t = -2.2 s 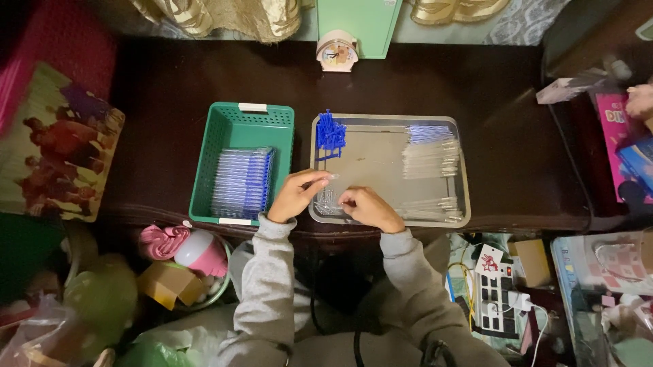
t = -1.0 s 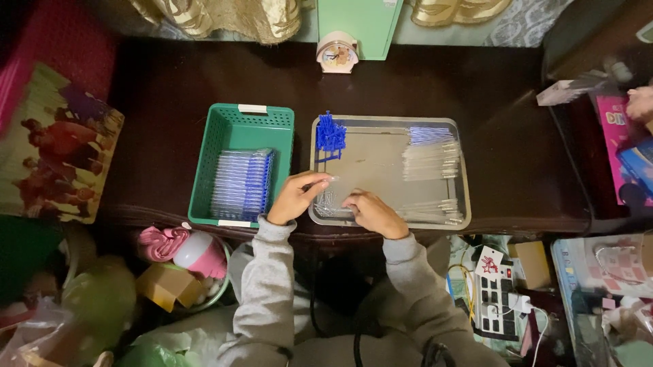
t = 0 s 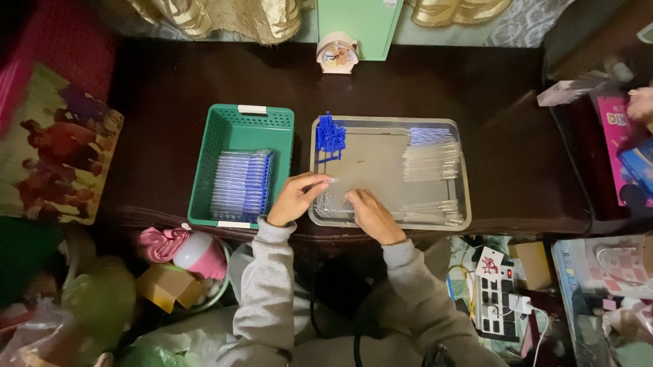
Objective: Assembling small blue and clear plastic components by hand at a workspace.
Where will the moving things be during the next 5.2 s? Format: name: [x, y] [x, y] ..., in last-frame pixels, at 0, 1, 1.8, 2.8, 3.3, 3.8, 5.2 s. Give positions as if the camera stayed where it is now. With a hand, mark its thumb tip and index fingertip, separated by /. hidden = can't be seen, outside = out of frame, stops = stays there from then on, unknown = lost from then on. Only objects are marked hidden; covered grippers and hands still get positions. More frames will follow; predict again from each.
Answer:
right hand: [360, 207]/[348, 201] [352, 180]/[354, 173] [350, 170]/[352, 169] [336, 168]/[343, 167] [365, 154]/[366, 147] [433, 124]/[429, 124] [434, 126]/[431, 132]

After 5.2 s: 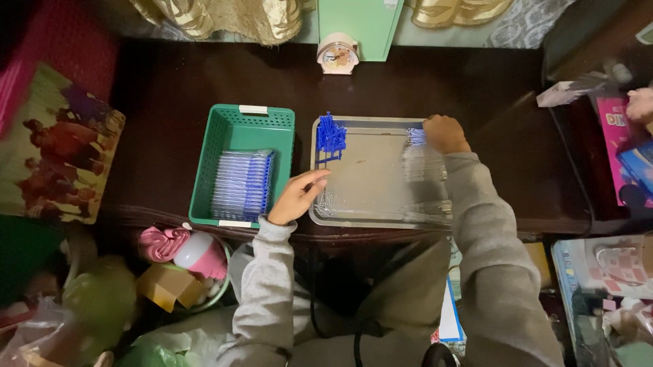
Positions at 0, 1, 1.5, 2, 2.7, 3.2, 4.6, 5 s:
thin blue ink refill: hidden [374, 162] [356, 172] [343, 175] hidden hidden hidden hidden
blue plastic pen plunger: hidden hidden hidden hidden hidden hidden [345, 137] [342, 167]
right hand: [435, 126]/[432, 132] [373, 170]/[368, 164] [356, 179]/[352, 173] [349, 181]/[341, 164] [354, 153]/[346, 141] [334, 143]/[331, 133] [353, 132]/[352, 126] [352, 165]/[355, 159]

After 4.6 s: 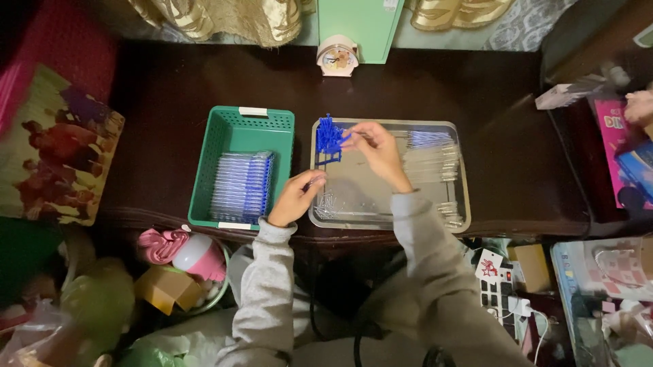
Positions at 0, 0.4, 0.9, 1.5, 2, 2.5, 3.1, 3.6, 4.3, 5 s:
clear pen barrel: [316, 182] [320, 180] [321, 182] [320, 184] [320, 186] [320, 186] [251, 193] [245, 194] stops
blue plastic pen plunger: [346, 139] [342, 168] [343, 173] [337, 180] [334, 182] [338, 185] [266, 193] hidden hidden hidden
left hand: [323, 183]/[327, 176] [323, 186]/[329, 175] [326, 188]/[331, 177] [326, 188]/[331, 179] [326, 189]/[327, 183] [329, 190]/[331, 184] [251, 198]/[253, 193] [241, 195]/[246, 195] stops
right hand: [354, 133]/[353, 127] [353, 166]/[356, 161] [353, 172]/[356, 166] [342, 181]/[345, 174] [341, 183]/[341, 179] [351, 186]/[351, 181] [394, 192]/[392, 191] [410, 201]/[410, 200] [413, 207]/[412, 206] [414, 210]/[414, 209]

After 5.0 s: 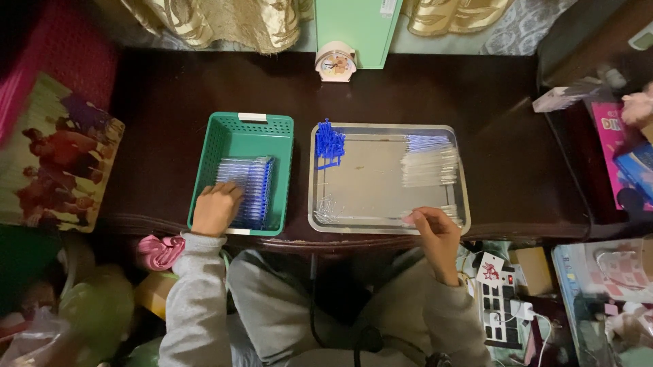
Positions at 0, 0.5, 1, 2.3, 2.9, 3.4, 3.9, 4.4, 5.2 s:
clear pen barrel: hidden hidden hidden [390, 179] [312, 181] [312, 182] [313, 181] [313, 181] [322, 184]
left hand: [241, 198]/[241, 198] [238, 200]/[241, 199] [386, 210]/[388, 201] [381, 191]/[400, 173] [318, 183]/[321, 175] [316, 184]/[320, 176] [317, 183]/[320, 177] [318, 184]/[320, 176] [320, 191]/[326, 180]
right hand: [410, 213]/[411, 212] [418, 216]/[417, 215] [421, 208]/[420, 207] [411, 212]/[412, 210] [346, 218]/[341, 204] [337, 222]/[336, 212] [341, 223]/[337, 217] [342, 220]/[339, 217] [349, 202]/[344, 194]

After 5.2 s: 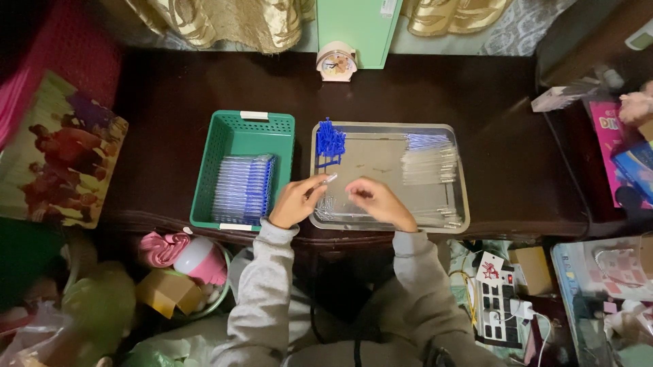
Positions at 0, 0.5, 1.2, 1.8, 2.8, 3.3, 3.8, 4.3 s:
small metal spring: [348, 192] [342, 177] hidden hidden hidden hidden hidden hidden
thin blue ink refill: hidden hidden hidden hidden hidden [420, 133] [372, 163] [360, 173]
right hand: [351, 200]/[346, 191] [345, 177]/[346, 170] [343, 178]/[341, 171] [386, 160]/[382, 150] [431, 137]/[431, 142] [419, 133]/[416, 133] [378, 171]/[371, 165] [366, 178]/[360, 173]

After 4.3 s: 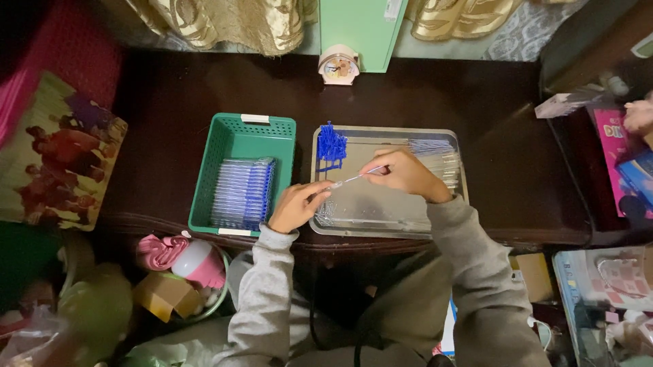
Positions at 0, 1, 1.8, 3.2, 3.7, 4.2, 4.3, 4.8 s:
blue plastic pen plunger: hidden hidden hidden [366, 159] [361, 177] [357, 179] [356, 180] [352, 180]
right hand: [368, 181]/[362, 175] [358, 153]/[353, 146] [340, 152]/[345, 152] [353, 164]/[359, 160] [354, 178]/[355, 177] [348, 180]/[349, 177] [347, 182]/[348, 179] [345, 183]/[343, 174]

